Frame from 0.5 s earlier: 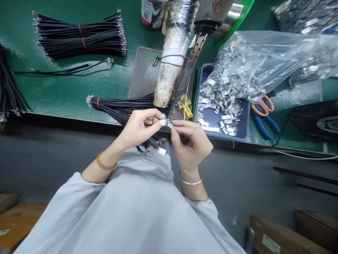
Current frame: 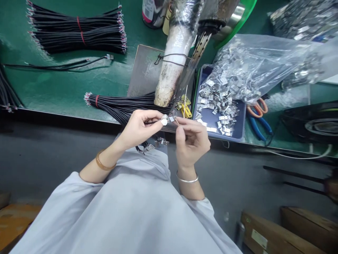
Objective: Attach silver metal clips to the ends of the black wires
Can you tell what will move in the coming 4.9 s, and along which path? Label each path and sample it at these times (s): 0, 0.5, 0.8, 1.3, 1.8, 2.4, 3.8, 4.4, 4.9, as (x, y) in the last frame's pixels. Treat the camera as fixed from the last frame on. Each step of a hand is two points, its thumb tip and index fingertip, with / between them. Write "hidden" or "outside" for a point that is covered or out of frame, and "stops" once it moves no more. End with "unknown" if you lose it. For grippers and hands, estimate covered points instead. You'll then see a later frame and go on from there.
thin silver solder wire: (185, 104) (188, 111) (188, 106) (187, 107) (187, 103) (185, 101) (183, 100) (186, 103) (189, 106)
right hand: (177, 127)/(176, 128) (172, 128)/(171, 133) (174, 125)/(172, 130) (173, 124)/(173, 129) (172, 124)/(172, 129) (172, 121)/(172, 126) (174, 120)/(176, 125) (199, 127)/(196, 128) (171, 120)/(170, 124)

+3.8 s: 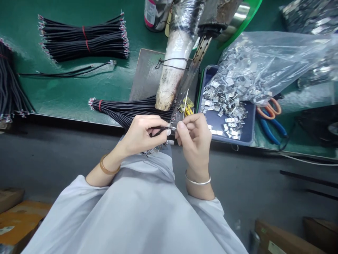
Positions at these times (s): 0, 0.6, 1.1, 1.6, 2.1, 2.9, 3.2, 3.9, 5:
thin silver solder wire: (185, 103) (189, 106) (192, 109) (192, 106) (194, 108) hidden hidden hidden hidden
silver metal clip: (173, 128) (170, 124) (169, 121) (169, 121) (172, 122) (171, 137) (171, 137) (171, 137) hidden
silver metal clip: hidden hidden hidden hidden hidden hidden (217, 117) (209, 136) (170, 124)
left hand: (168, 131)/(168, 135) (171, 126)/(167, 132) (171, 122)/(166, 129) (168, 122)/(168, 129) (167, 125)/(166, 132) (163, 120)/(163, 126) (164, 131)/(165, 133) (167, 129)/(165, 128) (166, 129)/(163, 134)
right hand: (177, 123)/(179, 129) (203, 131)/(200, 132) (174, 124)/(172, 127) (174, 122)/(173, 127) (176, 125)/(175, 131) (214, 110)/(219, 113) (211, 116)/(222, 121) (210, 125)/(216, 133) (173, 128)/(167, 129)

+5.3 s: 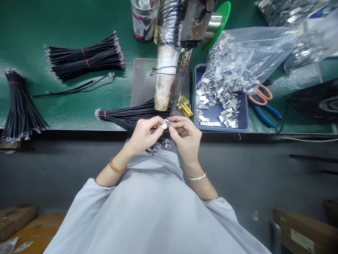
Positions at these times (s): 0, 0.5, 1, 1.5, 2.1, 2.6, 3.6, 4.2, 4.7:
thin silver solder wire: hidden hidden (180, 107) (176, 108) (185, 107) (184, 104) (183, 99) (185, 100) (186, 102)
silver metal clip: (166, 121) (169, 122) (168, 121) (170, 120) (171, 124) (171, 122) (171, 116) stops
left hand: (165, 126)/(164, 131) (166, 127)/(164, 129) (167, 127)/(165, 131) (167, 126)/(165, 130) (169, 129)/(166, 131) (171, 123)/(168, 126) (170, 117)/(168, 122) (167, 121)/(170, 124) (168, 120)/(170, 124)
right hand: (168, 125)/(166, 129) (171, 125)/(168, 125) (170, 126)/(167, 129) (170, 126)/(166, 125) (179, 130)/(174, 131) (173, 129)/(171, 131) (174, 122)/(172, 126) (174, 123)/(174, 127) (173, 120)/(172, 124)

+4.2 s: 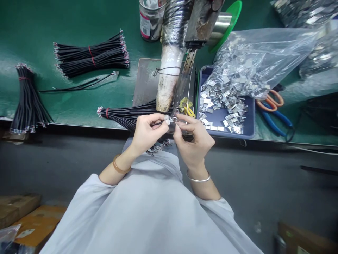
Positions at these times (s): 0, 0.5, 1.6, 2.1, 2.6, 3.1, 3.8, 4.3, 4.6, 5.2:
silver metal clip: (172, 120) (172, 119) (171, 121) (173, 126) (174, 126) (173, 120) (173, 120) (173, 120) (175, 124) (167, 129)
left hand: (168, 122)/(171, 126) (169, 122)/(171, 125) (168, 124)/(168, 128) (169, 128)/(170, 134) (171, 127)/(169, 132) (169, 123)/(170, 126) (168, 123)/(170, 127) (168, 121)/(170, 126) (168, 126)/(170, 129) (163, 130)/(160, 142)
right hand: (175, 125)/(174, 129) (174, 122)/(172, 125) (174, 127)/(173, 133) (177, 123)/(179, 127) (189, 126)/(186, 126) (176, 123)/(176, 128) (175, 125)/(174, 129) (175, 125)/(175, 130) (194, 125)/(193, 127) (217, 107)/(221, 110)

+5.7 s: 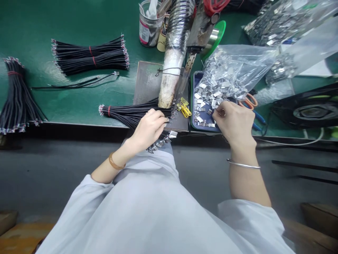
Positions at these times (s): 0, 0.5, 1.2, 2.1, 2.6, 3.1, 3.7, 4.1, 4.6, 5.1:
thin silver solder wire: hidden (196, 100) (185, 99) (186, 105) (188, 105) (188, 101) (187, 98) (189, 99) (186, 98) (186, 98)
silver metal clip: (211, 112) (193, 119) (171, 119) (173, 123) (173, 119) stops
left hand: (163, 122)/(166, 126) (170, 125)/(168, 127) (171, 123)/(169, 127) (171, 124)/(166, 128) (171, 120)/(169, 125) (170, 115)/(171, 121) (171, 117)/(173, 120) stops
right hand: (213, 108)/(220, 114) (198, 119)/(196, 124) (174, 123)/(172, 125) (177, 129)/(176, 130) (173, 127)/(173, 130) (177, 120)/(176, 123) (176, 119)/(175, 121) (176, 121)/(176, 125) stops

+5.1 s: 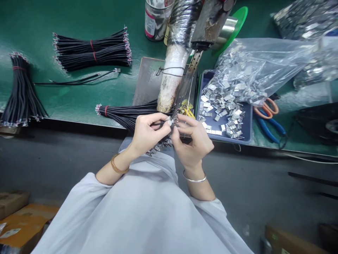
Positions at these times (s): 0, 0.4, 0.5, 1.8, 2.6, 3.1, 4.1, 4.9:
silver metal clip: (173, 121) (173, 131) (171, 130) (172, 120) (176, 133) (171, 142) (171, 142) hidden
silver metal clip: hidden hidden hidden hidden hidden (214, 115) (188, 126) (171, 124)
left hand: (169, 124)/(170, 127) (167, 131)/(171, 135) (165, 131)/(169, 135) (170, 123)/(170, 127) (169, 134)/(169, 138) (164, 120)/(164, 126) (173, 128)/(168, 130) (170, 128)/(169, 134)
right hand: (174, 126)/(174, 132) (178, 123)/(180, 128) (176, 124)/(177, 129) (175, 125)/(175, 129) (202, 132)/(199, 133) (213, 115)/(217, 117) (192, 126)/(191, 131) (173, 128)/(171, 129)

